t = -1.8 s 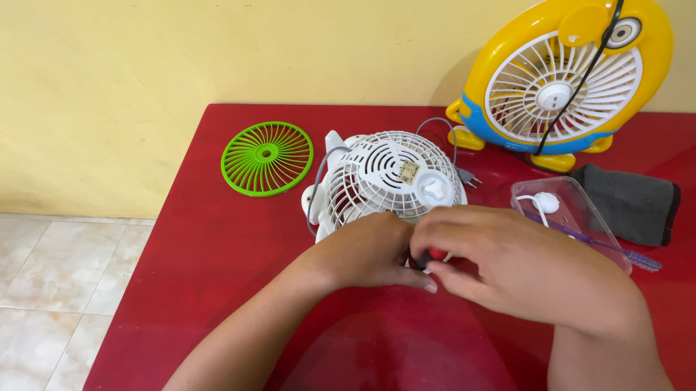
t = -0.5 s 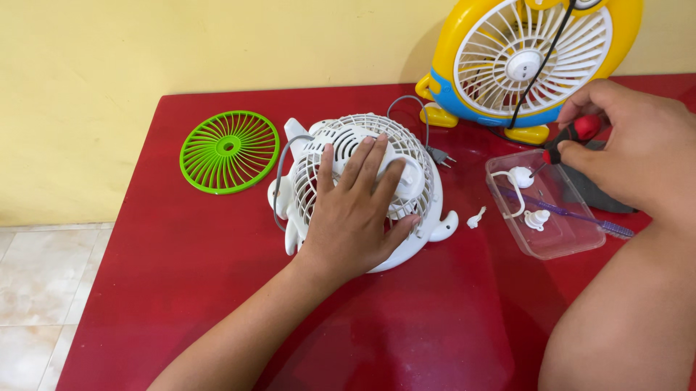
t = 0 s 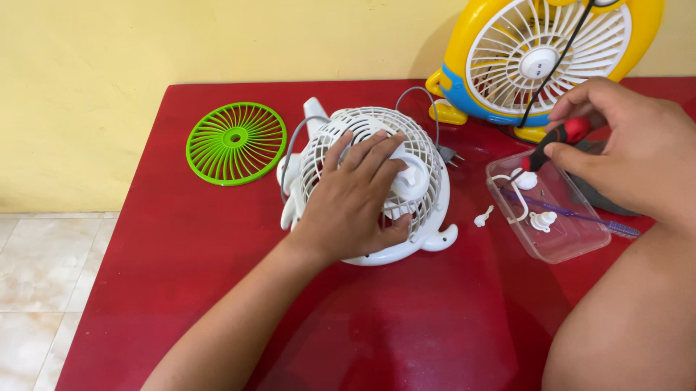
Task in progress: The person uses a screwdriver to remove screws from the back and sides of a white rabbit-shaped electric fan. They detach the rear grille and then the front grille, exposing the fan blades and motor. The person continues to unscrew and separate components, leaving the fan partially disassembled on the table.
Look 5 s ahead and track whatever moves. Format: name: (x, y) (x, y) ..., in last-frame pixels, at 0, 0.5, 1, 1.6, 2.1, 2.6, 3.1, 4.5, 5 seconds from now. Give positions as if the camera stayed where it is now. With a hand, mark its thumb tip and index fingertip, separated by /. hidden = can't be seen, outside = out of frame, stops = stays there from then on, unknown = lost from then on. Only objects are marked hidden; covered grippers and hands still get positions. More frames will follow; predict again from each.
red and black screwdriver: (550, 144) (465, 190) (450, 204) (448, 206) (400, 265) (413, 257) (418, 262) (413, 239) (417, 228)
left hand: (408, 216)/(398, 165) (405, 205)/(385, 170) (407, 201)/(382, 169) (405, 199)/(383, 169) (383, 194)/(363, 178) (384, 194)/(382, 167) (416, 259)/(441, 243) (455, 241)/(401, 221) (438, 245)/(438, 223)
right hand: (552, 155)/(559, 118) (478, 201)/(473, 170) (455, 220)/(450, 192) (448, 218)/(439, 193) (403, 292)/(394, 267) (420, 279)/(402, 259) (430, 281)/(412, 227) (408, 263)/(377, 197) (405, 247)/(411, 169)

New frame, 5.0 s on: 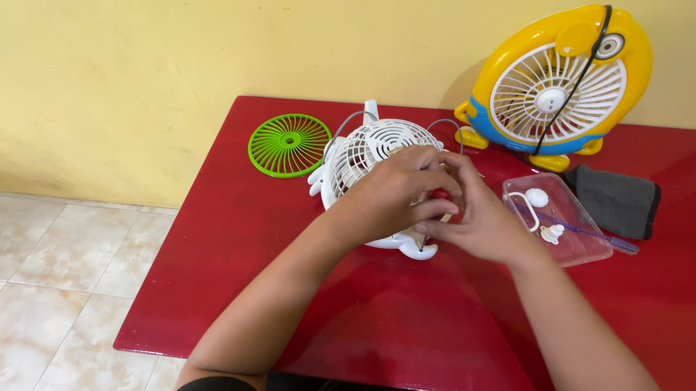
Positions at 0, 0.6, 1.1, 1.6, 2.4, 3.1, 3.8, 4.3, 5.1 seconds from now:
red and black screwdriver: (435, 206) (434, 208) (445, 197) (448, 200) (455, 207) hidden hidden hidden hidden
left hand: (452, 215)/(453, 197) (438, 201)/(447, 190) (450, 194)/(453, 175) (470, 205)/(437, 186) (434, 196)/(463, 186) (448, 205)/(438, 186) (430, 198)/(440, 186) (474, 204)/(436, 190) (437, 196)/(452, 183)
right hand: (422, 227)/(432, 162) (443, 218)/(466, 161) (444, 223)/(480, 177) (425, 234)/(479, 176) (444, 234)/(491, 182) (426, 241)/(468, 181) (435, 231)/(469, 172) (431, 242)/(452, 209) (436, 236)/(472, 170)

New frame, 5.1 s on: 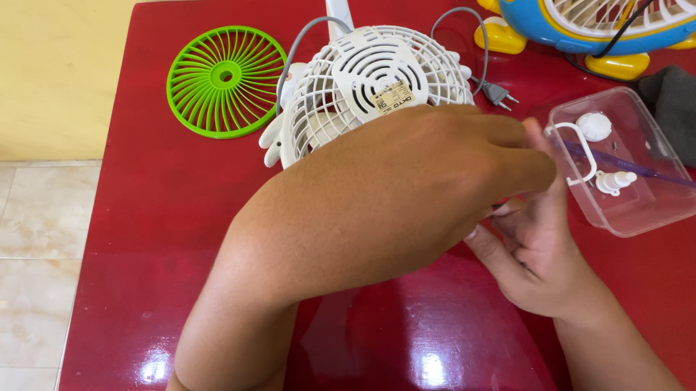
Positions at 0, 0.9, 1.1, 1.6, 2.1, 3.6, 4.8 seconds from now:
white rabbit-shaped electric fan: (378, 122) (378, 122) (378, 122) (378, 122) (378, 122) (378, 122) (362, 165)
red and black screwdriver: hidden (464, 213) (467, 231) (437, 243) (455, 230) (473, 249) (549, 255)
left hand: (485, 217)/(519, 195) (421, 205)/(405, 207) (402, 242)/(397, 229) (407, 293)/(413, 264) (397, 320)/(410, 256) (406, 323)/(417, 257) (412, 235)/(385, 162)
right hand: (466, 230)/(533, 131) (445, 245)/(476, 164) (459, 246)/(479, 196) (443, 263)/(435, 225) (455, 247)/(445, 203) (444, 256)/(437, 227) (635, 272)/(551, 270)

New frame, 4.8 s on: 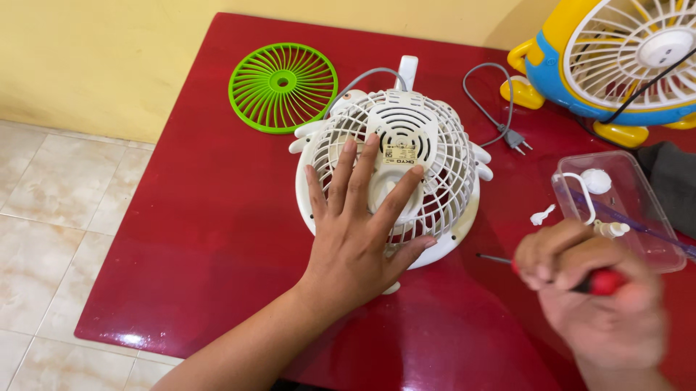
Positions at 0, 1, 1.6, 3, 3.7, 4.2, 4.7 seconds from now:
white rabbit-shaped electric fan: (388, 177) (394, 182) (392, 174) (400, 169) stops
red and black screwdriver: (560, 276) (533, 272) (497, 224) (481, 208) (488, 215) (532, 222) hidden
left hand: (433, 243)/(422, 172) (430, 254)/(409, 207) (418, 248)/(397, 196) (473, 349)/(474, 304) (515, 225)/(525, 207) (527, 249)/(562, 238) (531, 253)/(537, 203)
right hand: (639, 297)/(560, 291) (571, 266)/(509, 290) (543, 216)/(485, 237) (520, 203)/(489, 187) (504, 213)/(472, 184) (612, 203)/(510, 175) (545, 276)/(582, 132)

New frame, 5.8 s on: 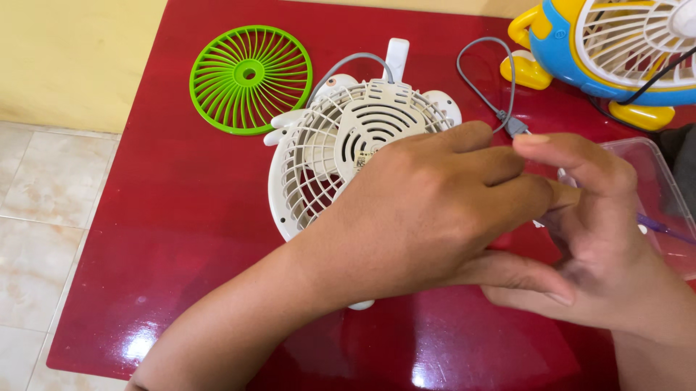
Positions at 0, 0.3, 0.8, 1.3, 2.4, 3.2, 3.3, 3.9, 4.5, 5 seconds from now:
red and black screwdriver: hidden hidden (486, 235) hidden (491, 234) (491, 249) (485, 259) (494, 239) (487, 246) (470, 249)
left hand: (549, 284)/(553, 199) (480, 275)/(530, 245) (501, 277)/(548, 219) (531, 277)/(540, 209) (456, 202)/(481, 158) (463, 210)/(467, 161) (465, 203)/(462, 164) (463, 197)/(464, 154) (460, 199)/(467, 144) (462, 200)/(469, 144)
right hand: (484, 279)/(557, 147) (498, 270)/(553, 150) (499, 285)/(569, 139) (486, 269)/(559, 144) (501, 265)/(518, 172) (489, 271)/(489, 223) (485, 278)/(482, 234) (490, 252)/(567, 257) (500, 286)/(476, 271) (460, 262)/(463, 223)

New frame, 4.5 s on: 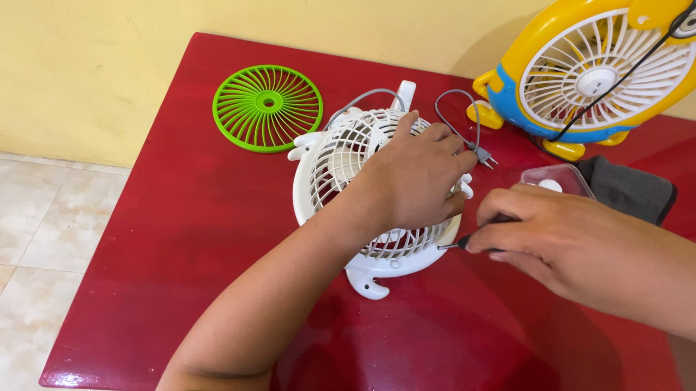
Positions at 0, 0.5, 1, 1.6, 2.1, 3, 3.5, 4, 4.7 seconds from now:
red and black screwdriver: (486, 232) (475, 235) (475, 233) (479, 230) (486, 223) (478, 228) (475, 235) (479, 234) (495, 260)
left hand: (461, 201)/(463, 160) (463, 201)/(466, 159) (458, 201)/(462, 161) (459, 202)/(463, 161) (459, 203)/(459, 166) (459, 203)/(462, 161) (452, 225)/(462, 157) (447, 233)/(466, 154) (438, 246)/(468, 148)
right hand: (498, 263)/(479, 253) (468, 244)/(467, 216) (463, 256)/(466, 226) (484, 250)/(465, 228) (474, 244)/(480, 203) (474, 237)/(480, 203) (466, 257)/(460, 228) (483, 263)/(466, 231) (464, 248)/(458, 218)

